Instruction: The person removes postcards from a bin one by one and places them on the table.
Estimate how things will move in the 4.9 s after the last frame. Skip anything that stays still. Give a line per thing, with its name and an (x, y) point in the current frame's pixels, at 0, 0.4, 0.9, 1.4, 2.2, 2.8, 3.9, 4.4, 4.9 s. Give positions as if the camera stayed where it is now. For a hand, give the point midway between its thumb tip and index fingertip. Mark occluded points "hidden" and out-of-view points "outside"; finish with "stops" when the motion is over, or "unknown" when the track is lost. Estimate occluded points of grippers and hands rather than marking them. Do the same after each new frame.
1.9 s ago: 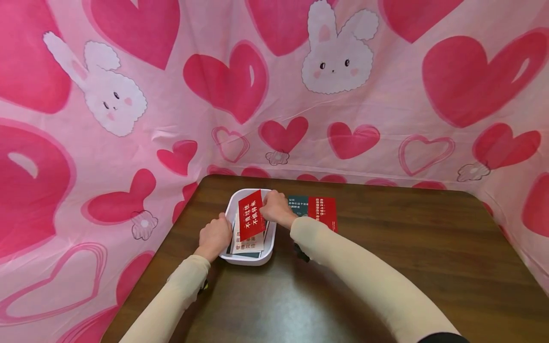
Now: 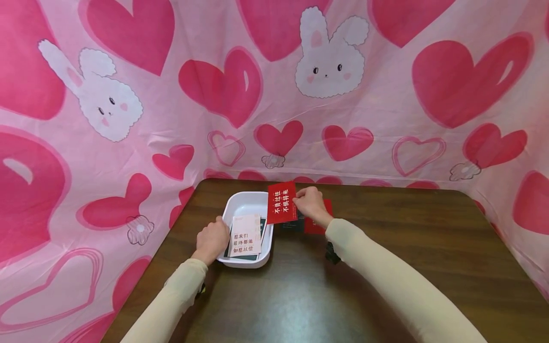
red postcard with large white characters: (281, 203) (295, 202) (307, 202) (321, 208) (333, 215) (336, 217) stops
right hand: (294, 197) (308, 198) (322, 200) (337, 207) (347, 213) (351, 216) (352, 219) stops

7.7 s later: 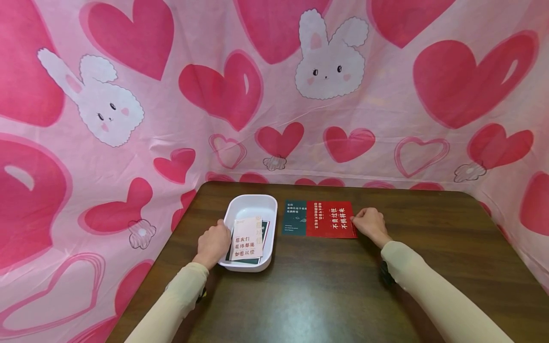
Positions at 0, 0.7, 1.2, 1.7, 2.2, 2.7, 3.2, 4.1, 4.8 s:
right hand: (357, 222) (356, 223) (357, 223) (356, 223) (357, 223) (357, 215) (357, 199) (342, 174) (310, 170)

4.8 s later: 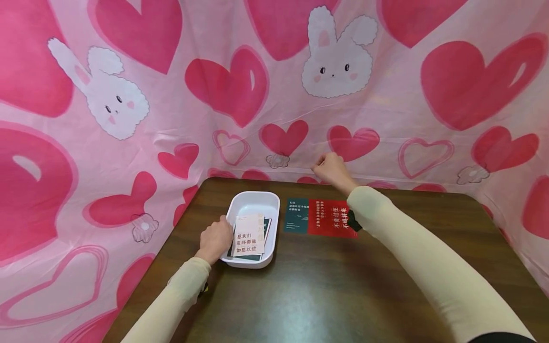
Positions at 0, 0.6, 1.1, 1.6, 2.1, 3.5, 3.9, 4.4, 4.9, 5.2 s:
pale pink postcard with red text: (249, 235) (249, 235) (249, 235) (249, 235) (247, 235) (244, 236) (244, 236) (243, 232) (242, 229) (244, 225)
right hand: (314, 168) (280, 189) (258, 204) (251, 220) (252, 221) (250, 223) (249, 222) (247, 233) stops

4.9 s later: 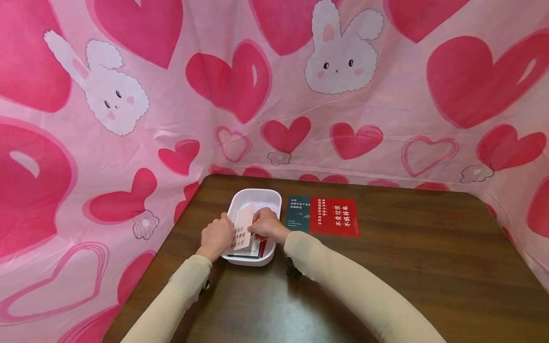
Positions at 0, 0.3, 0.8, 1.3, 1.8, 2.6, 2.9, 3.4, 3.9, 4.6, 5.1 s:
pale pink postcard with red text: (244, 227) (246, 223) (249, 219) (254, 215) (258, 212) (272, 207) (277, 206) (290, 200) (301, 198) (316, 200) (326, 203)
right hand: (248, 231) (252, 229) (257, 224) (262, 218) (268, 215) (283, 210) (289, 209) (303, 204) (315, 202) (330, 205) (342, 208)

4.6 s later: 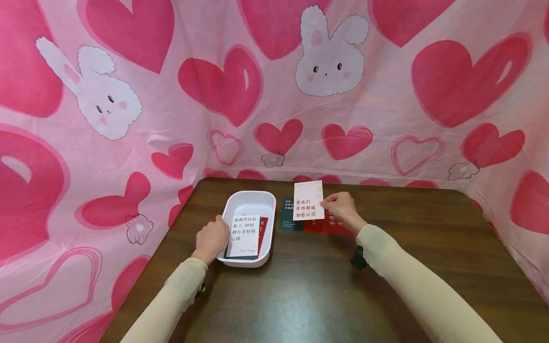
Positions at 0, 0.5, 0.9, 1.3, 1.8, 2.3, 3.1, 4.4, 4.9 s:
pale pink postcard with red text: (309, 200) (319, 202) (327, 204) (336, 206) (343, 210) (350, 212) (353, 216) stops
right hand: (323, 204) (334, 208) (343, 210) (352, 211) (360, 217) (367, 219) (371, 223) stops

